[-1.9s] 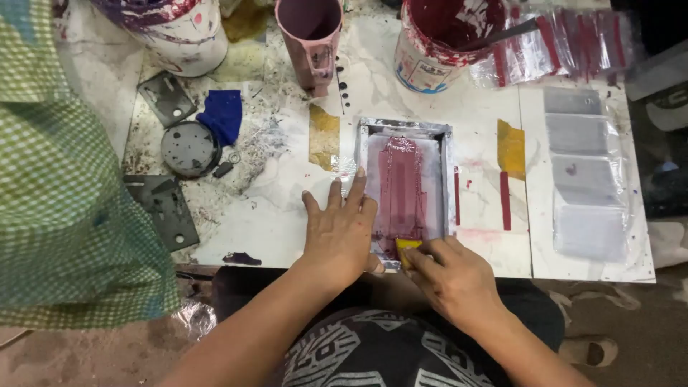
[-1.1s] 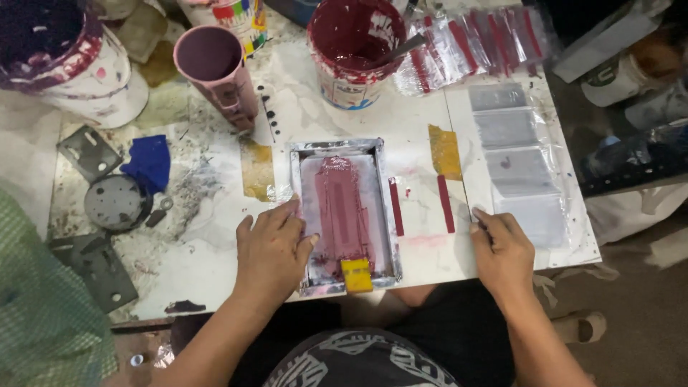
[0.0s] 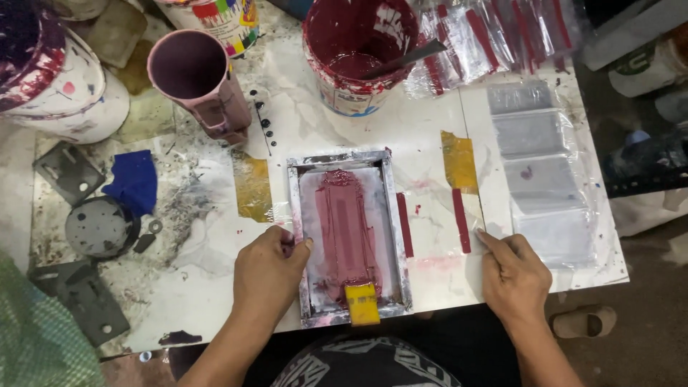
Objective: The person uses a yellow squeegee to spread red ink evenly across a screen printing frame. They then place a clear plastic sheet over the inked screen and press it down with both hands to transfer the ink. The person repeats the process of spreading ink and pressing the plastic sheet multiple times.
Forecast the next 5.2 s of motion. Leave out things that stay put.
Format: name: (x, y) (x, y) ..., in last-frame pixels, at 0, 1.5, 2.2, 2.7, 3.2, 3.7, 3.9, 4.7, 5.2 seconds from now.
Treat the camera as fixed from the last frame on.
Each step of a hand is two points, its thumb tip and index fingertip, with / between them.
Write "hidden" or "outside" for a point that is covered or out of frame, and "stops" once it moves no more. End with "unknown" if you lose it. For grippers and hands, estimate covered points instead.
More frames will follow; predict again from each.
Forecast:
metal screen printing frame: (347, 236) (347, 235) (258, 252) (283, 257) (296, 253) (300, 252) (301, 252) (290, 254) (293, 254)
yellow squeegee: (362, 304) (353, 314) (271, 329) (295, 328) (306, 326) (309, 325) (310, 324) (300, 325) (302, 324)
left hand: (306, 244)/(293, 252) (296, 244)/(293, 251) (203, 266)/(190, 270) (233, 266)/(220, 273) (245, 261)/(236, 270) (248, 260)/(239, 269) (250, 258)/(241, 268) (238, 261)/(228, 267) (243, 260)/(231, 268)

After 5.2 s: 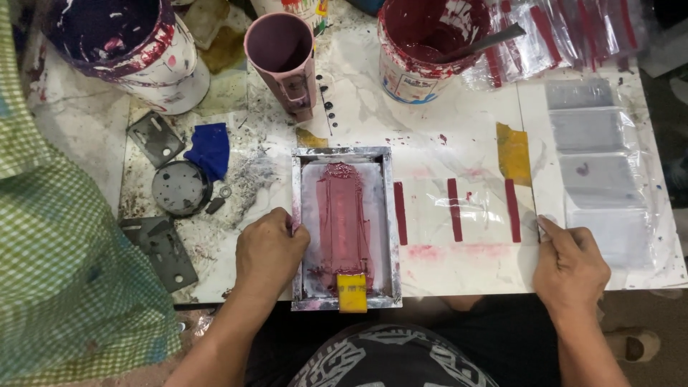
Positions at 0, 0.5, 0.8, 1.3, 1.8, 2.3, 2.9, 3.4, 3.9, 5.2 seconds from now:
yellow squeegee: (351, 292) (353, 292) (352, 293) (354, 292) (346, 285) (344, 173) (345, 234) (346, 285) (335, 166) (342, 281)
left hand: (299, 230)/(287, 236) (299, 230)/(288, 238) (300, 230)/(288, 239) (292, 234)/(276, 221) (331, 301)/(299, 229) (326, 312)/(300, 238) (327, 312)/(300, 240) (329, 311)/(306, 241) (323, 312)/(298, 241) (331, 308)/(306, 239)
right hand: (553, 235)/(544, 218) (553, 235)/(543, 218) (556, 237)/(544, 218) (502, 257)/(509, 232) (351, 298)/(357, 292) (352, 178)/(353, 173) (350, 218)/(355, 217) (368, 305)/(357, 290) (343, 172)/(348, 169) (355, 305)/(344, 289)

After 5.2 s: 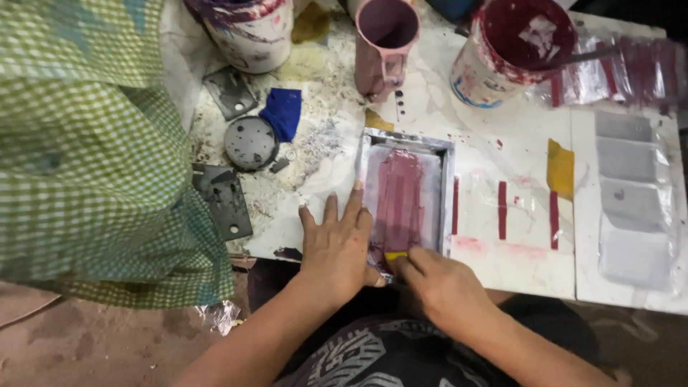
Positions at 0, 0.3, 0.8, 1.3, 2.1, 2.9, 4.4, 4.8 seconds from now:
yellow squeegee: (396, 258) (401, 181) (403, 151) (407, 262) (401, 171) (393, 248) (404, 151) (405, 157)
right hand: (408, 282)/(399, 265) (415, 188)/(419, 184) (412, 156)/(412, 156) (432, 269)/(423, 266) (412, 174)/(413, 173) (413, 258)/(401, 246) (417, 154)/(410, 152) (408, 160)/(411, 157)

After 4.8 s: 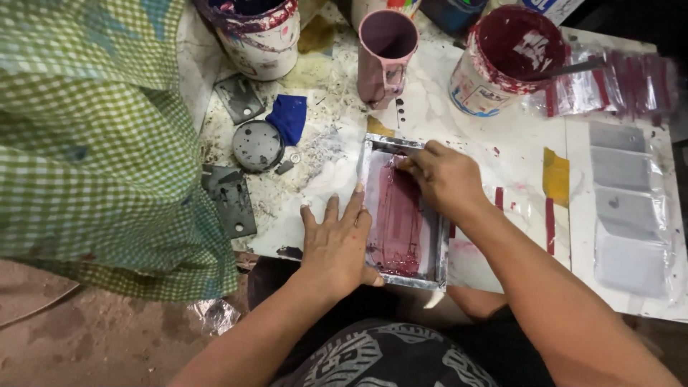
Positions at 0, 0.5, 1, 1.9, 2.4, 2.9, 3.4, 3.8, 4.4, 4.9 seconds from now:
metal screen printing frame: (403, 212) (403, 212) (403, 212) (403, 212) (403, 211) (408, 217) (404, 215) (403, 216) (400, 215) (349, 180)
yellow squeegee: (404, 163) (402, 175) (395, 266) (399, 276) (399, 276) (399, 276) (399, 276) (398, 278) (392, 279) (335, 259)
left hand: (380, 284)/(364, 216) (380, 283)/(364, 217) (381, 280)/(363, 219) (378, 222)/(362, 216) (375, 213)/(352, 206) (374, 203)/(355, 208) (372, 206)/(352, 211) (368, 208)/(352, 212) (362, 204)/(351, 211) (308, 179)/(306, 181)
right hand: (407, 166)/(410, 163) (406, 176)/(411, 175) (405, 287)/(400, 275) unknown

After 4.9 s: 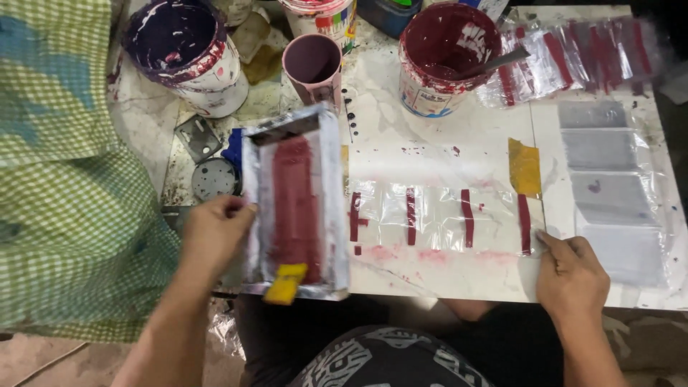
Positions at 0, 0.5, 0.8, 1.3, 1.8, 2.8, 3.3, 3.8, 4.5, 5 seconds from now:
metal screen printing frame: (295, 203) (255, 201) (253, 192) (256, 191) (262, 191) stops
yellow squeegee: (285, 284) (251, 267) (248, 255) (250, 251) stops
left hand: (254, 209)/(255, 209) (208, 196)/(199, 210) (204, 191)/(202, 199) (211, 187)/(208, 194) (220, 186)/(212, 189) (326, 190)/(338, 184) (346, 181)/(347, 179) (346, 178)/(348, 176) (349, 184)/(350, 182) (356, 179)/(357, 181)
right hand: (557, 251)/(542, 232) (556, 249)/(543, 232) (557, 249)/(543, 232) (558, 251)/(545, 231) (555, 250)/(544, 230) (551, 210)/(545, 196) (550, 212)/(547, 202) (540, 209)/(539, 202) (559, 206)/(559, 202) (577, 195)/(575, 191)

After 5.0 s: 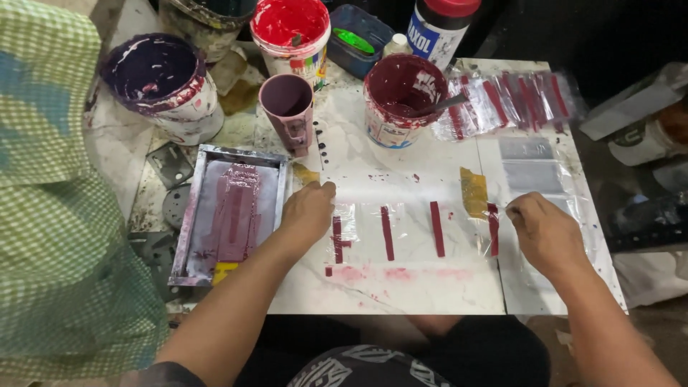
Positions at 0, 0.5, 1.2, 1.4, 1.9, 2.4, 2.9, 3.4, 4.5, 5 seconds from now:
clear plastic sheet with red stripes: (413, 230) (413, 230) (535, 147) (555, 108) (520, 85) (507, 102) stops
blank clear plastic sheet: (541, 188) (541, 188) (541, 188) (541, 188) (541, 188) (541, 188) (541, 188) (547, 215) (565, 223) (563, 211)
left hand: (326, 203)/(327, 206) (321, 208)/(325, 211) (448, 91)/(454, 90) (470, 47)/(474, 47) (460, 50)/(467, 53) (472, 31)/(473, 29) (426, 190)/(412, 192) (347, 277)/(349, 267) (502, 311)/(496, 294) (575, 280)/(575, 278)
right hand: (518, 217)/(516, 213) (514, 221)/(512, 216) (648, 139)/(650, 137) (656, 104)/(658, 109) (602, 63)/(600, 68) (630, 69)/(635, 47) (591, 268)/(605, 254) (590, 272)/(597, 272) (638, 265)/(638, 277) (615, 266)/(610, 277)

